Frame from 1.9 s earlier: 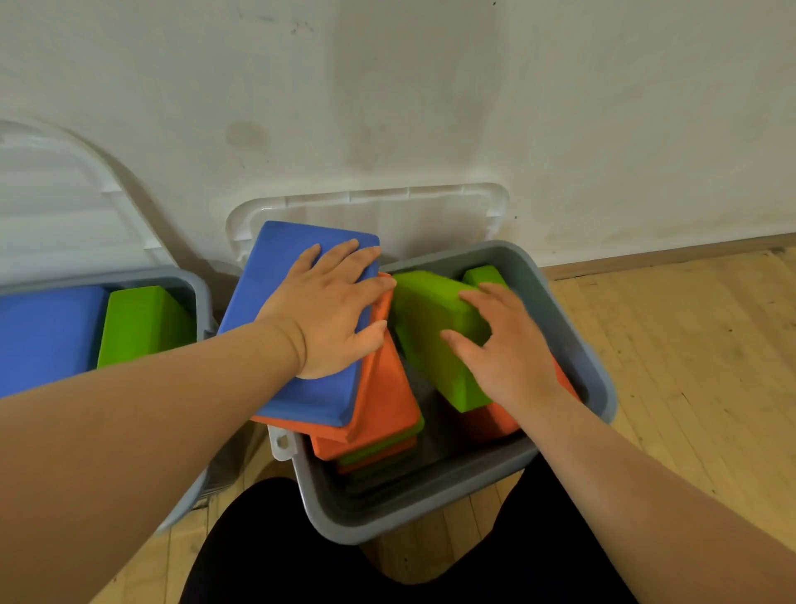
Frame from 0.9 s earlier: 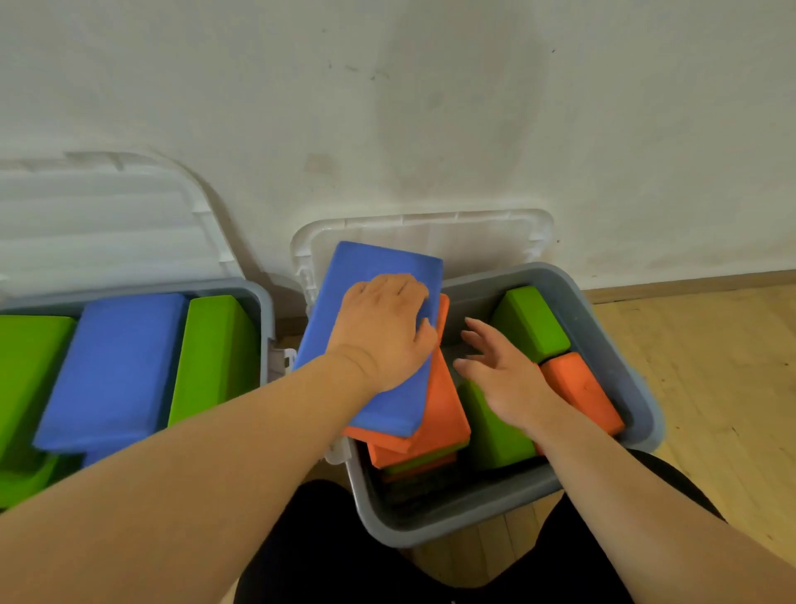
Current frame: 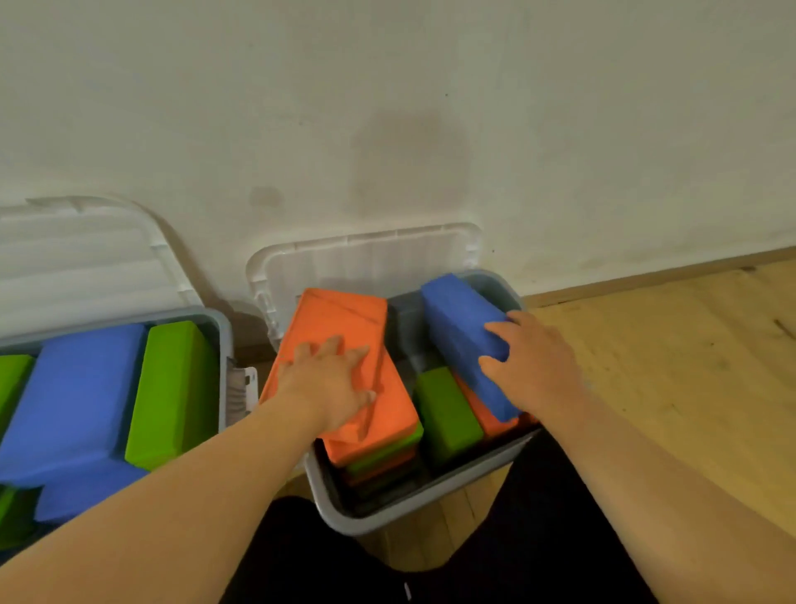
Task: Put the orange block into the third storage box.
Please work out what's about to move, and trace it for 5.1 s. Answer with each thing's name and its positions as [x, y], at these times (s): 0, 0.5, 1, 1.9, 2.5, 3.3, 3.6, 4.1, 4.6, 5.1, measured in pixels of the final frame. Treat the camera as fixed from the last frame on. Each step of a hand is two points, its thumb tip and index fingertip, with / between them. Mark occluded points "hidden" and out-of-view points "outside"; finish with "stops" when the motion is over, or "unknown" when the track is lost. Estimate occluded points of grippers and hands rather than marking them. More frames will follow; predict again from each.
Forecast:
blue foam block: [470, 339] [468, 324] [439, 314] stops
orange foam block: [330, 355] [330, 355] [330, 355] [330, 355] [397, 313] [427, 320] [410, 308] [397, 320] [405, 323] [394, 333]
left hand: [380, 394]/[365, 341] [378, 390]/[364, 341] [376, 358]/[371, 311] [353, 352]/[339, 314] [369, 361]/[347, 317] [380, 430]/[374, 383] [379, 420]/[377, 370] [374, 421]/[364, 352] [380, 414]/[367, 348] [375, 381]/[369, 338]
right hand: [484, 358]/[491, 323] [478, 325]/[508, 282] [441, 325]/[444, 291] [398, 386]/[405, 367] [432, 352]/[451, 303] [437, 305]/[457, 274] [413, 312]/[422, 267] [391, 328]/[393, 301] [400, 328]/[403, 302] [387, 335]/[388, 311]

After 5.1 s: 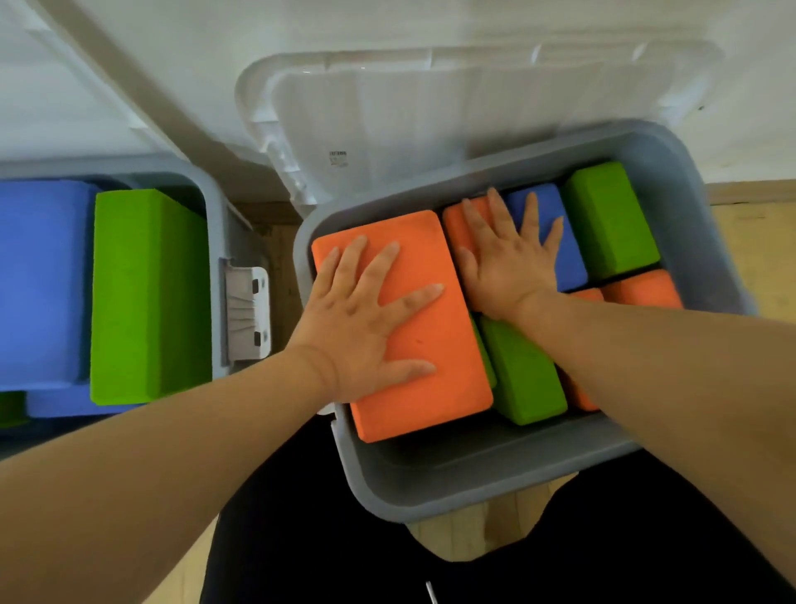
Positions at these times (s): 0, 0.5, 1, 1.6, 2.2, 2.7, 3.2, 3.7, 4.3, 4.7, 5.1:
orange foam block: [475, 243] [496, 244] [504, 285] stops
orange foam block: [402, 324] [402, 324] [399, 325] [679, 326] [667, 408] stops
green foam block: [485, 355] [485, 355] [485, 355] [485, 355] [485, 355] [485, 355] [383, 364] [438, 328] [646, 320] [668, 313] [668, 313]
orange foam block: [421, 406] [421, 406] [421, 406] [421, 406] [421, 406] [421, 406] [421, 406] [421, 406] [421, 406] [421, 406] [410, 340]
left hand: [435, 357]/[437, 272] [443, 353]/[444, 271] [395, 373]/[351, 284] [602, 439]/[601, 310] [387, 441]/[348, 354] [344, 427]/[333, 338] [367, 458]/[339, 356] [432, 464]/[405, 352] [602, 467]/[632, 380] [364, 410]/[333, 337] [366, 418]/[328, 335]
right hand: [463, 246]/[473, 202] [498, 237]/[506, 195] [462, 317]/[479, 258] [646, 335]/[716, 264] [461, 449]/[457, 389] [418, 444]/[448, 365] [399, 392]/[440, 327] [477, 375]/[540, 268] [680, 380]/[770, 299] [437, 397]/[432, 337] [402, 376]/[445, 318]

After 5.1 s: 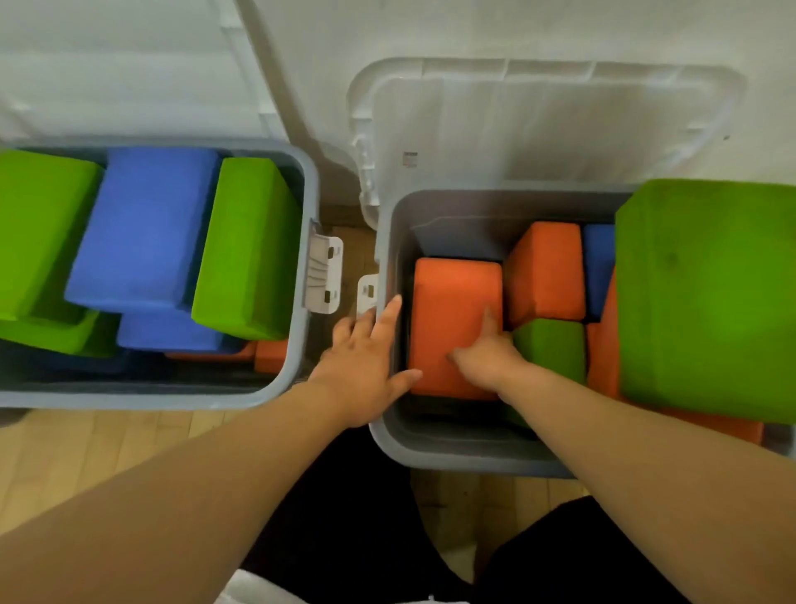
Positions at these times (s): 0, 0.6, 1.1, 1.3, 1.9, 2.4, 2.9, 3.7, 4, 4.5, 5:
green foam block: [711, 296] [711, 296] [711, 296] [711, 296] [711, 296] [711, 296] [711, 296] [711, 296] [711, 296] [711, 296] [673, 283]
orange foam block: [455, 326] [469, 254] [350, 212] [350, 211] [352, 209] [348, 211] [374, 230] [433, 386] [445, 379] [446, 377] [450, 385]
green foam block: [449, 393] [449, 393] [449, 393] [449, 393] [446, 348] [470, 342] [489, 372] [491, 373] [491, 381] stops
left hand: [421, 370]/[394, 292] [428, 331]/[382, 251] [357, 259]/[304, 203] [354, 258]/[300, 203] [353, 264]/[305, 207] [354, 262]/[300, 207] [385, 293]/[338, 214] [464, 343]/[451, 299] [457, 374]/[444, 301] [452, 378]/[458, 300] [666, 439]/[653, 324]
right hand: [449, 352]/[490, 307] [490, 257]/[528, 187] [454, 294]/[477, 271] [448, 317]/[475, 286] [455, 299]/[483, 265] [467, 323]/[489, 253] [481, 393]/[502, 356] [493, 394]/[499, 332] [490, 392]/[497, 333] [556, 377]/[548, 318] [705, 371]/[768, 276]

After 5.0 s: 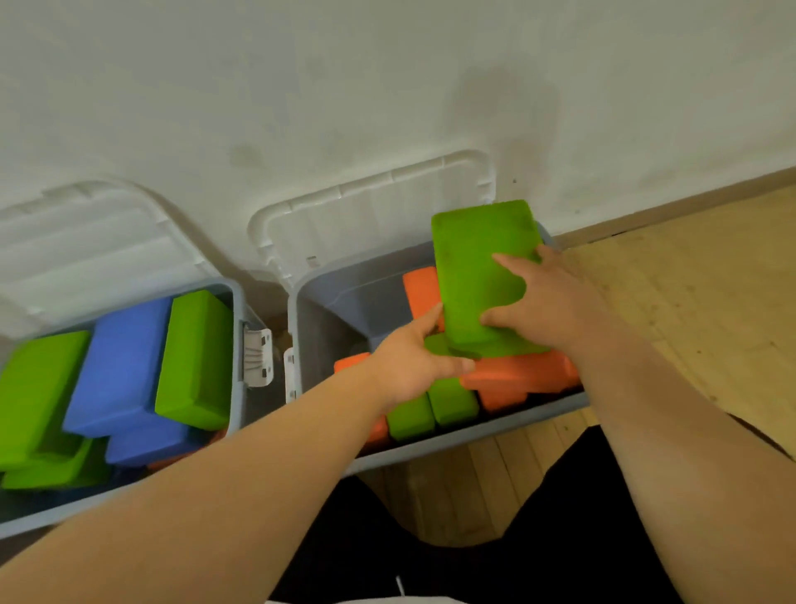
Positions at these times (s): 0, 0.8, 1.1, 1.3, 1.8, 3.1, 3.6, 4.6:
orange foam block: [522, 370] [509, 318] [469, 303] [441, 307] [456, 264] [437, 250] [359, 277] [343, 302]
green foam block: [490, 276] [364, 316] [369, 313] [366, 308] [394, 298] [376, 307] [374, 304] [371, 297]
left hand: [474, 371]/[452, 301] [366, 274]/[325, 250] [371, 270]/[337, 246] [384, 279]/[335, 238] [413, 277]/[370, 225] [397, 321]/[385, 291] [352, 303]/[300, 290] [345, 275]/[332, 253]
right hand: [477, 317]/[495, 249] [486, 324]/[533, 242] [464, 293]/[492, 223] [433, 293]/[463, 234] [439, 281]/[451, 229] [423, 253]/[438, 210] [379, 258]/[400, 236] [385, 321]/[381, 298]

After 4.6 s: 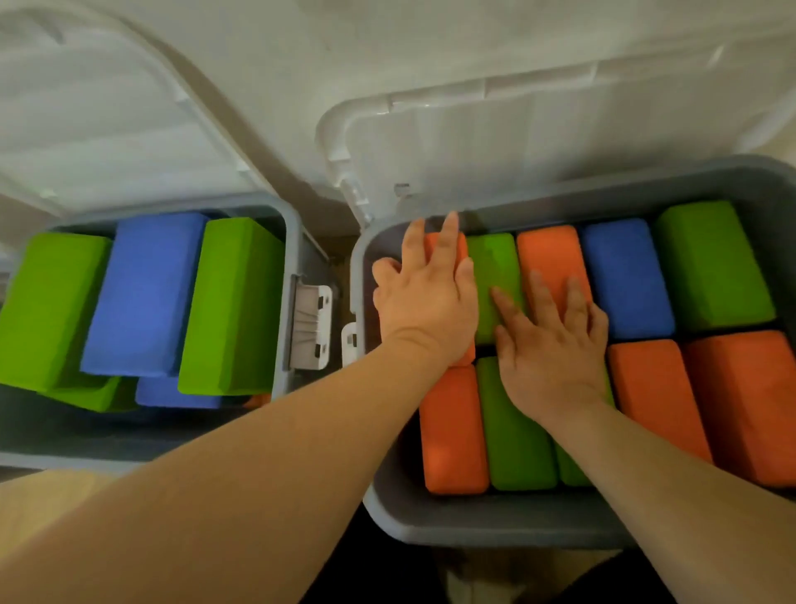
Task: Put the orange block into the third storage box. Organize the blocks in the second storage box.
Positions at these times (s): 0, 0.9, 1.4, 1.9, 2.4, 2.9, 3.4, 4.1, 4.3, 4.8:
orange foam block: [445, 293] [414, 299] [428, 291] [437, 293] stops
green foam block: [231, 305] [231, 305] [231, 305] [231, 305] [231, 305] [231, 305] [219, 289] outside [2, 285] outside
blue foam block: [144, 294] [144, 294] [144, 294] [144, 294] [144, 294] [144, 294] [144, 294] [144, 294] [153, 284] [128, 282]
left hand: [461, 257]/[446, 209] [427, 348]/[428, 255] [471, 378]/[441, 263] [480, 391]/[451, 263] [490, 432]/[438, 316] [139, 440]/[100, 331] [105, 397]/[150, 314] outside [39, 333]/outside outside
right hand: [500, 330]/[500, 288] [480, 332]/[479, 294] [489, 326]/[489, 287] [492, 313]/[495, 273] [496, 349]/[501, 299] [165, 404]/[212, 327] [160, 340]/[193, 246] [30, 299]/[77, 250] [132, 290]/[197, 238] [138, 335]/[187, 259]

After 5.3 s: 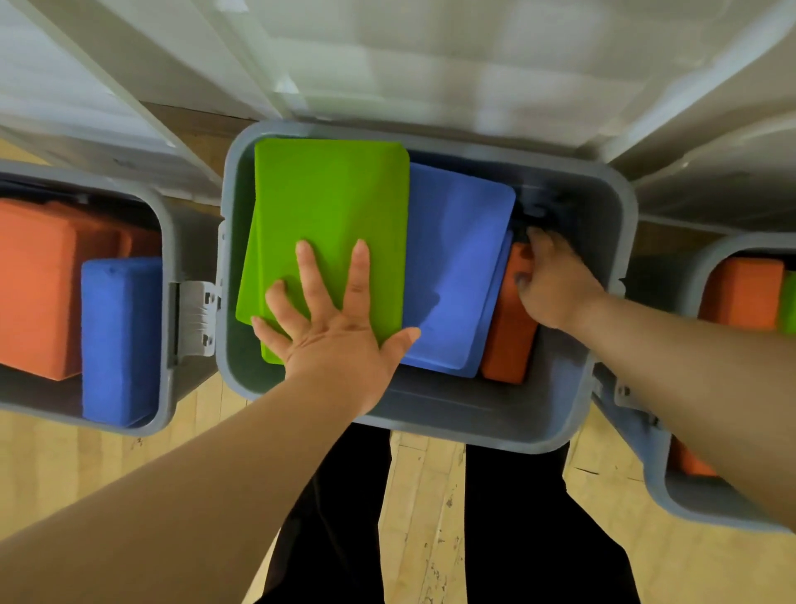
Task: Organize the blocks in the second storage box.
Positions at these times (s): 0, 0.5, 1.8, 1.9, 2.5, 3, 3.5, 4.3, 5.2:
blue foam block: [450, 264] [450, 264] [450, 266] [449, 266] [437, 250] [591, 309] [561, 277] [548, 226] [528, 238]
orange foam block: [511, 314] [516, 316] [513, 358] stops
left hand: [415, 322]/[354, 242] [414, 322]/[354, 243] [413, 332]/[355, 240] [408, 332]/[355, 234] [386, 337]/[323, 234] [416, 340]/[358, 239] [426, 336]/[369, 237] stops
right hand: [517, 274]/[531, 225] [515, 292]/[526, 249] [429, 339]/[471, 293] [429, 340]/[464, 292] [461, 334]/[521, 260] [600, 277]/[680, 213] [565, 240]/[623, 203] [504, 273]/[550, 184] [501, 346]/[511, 212]

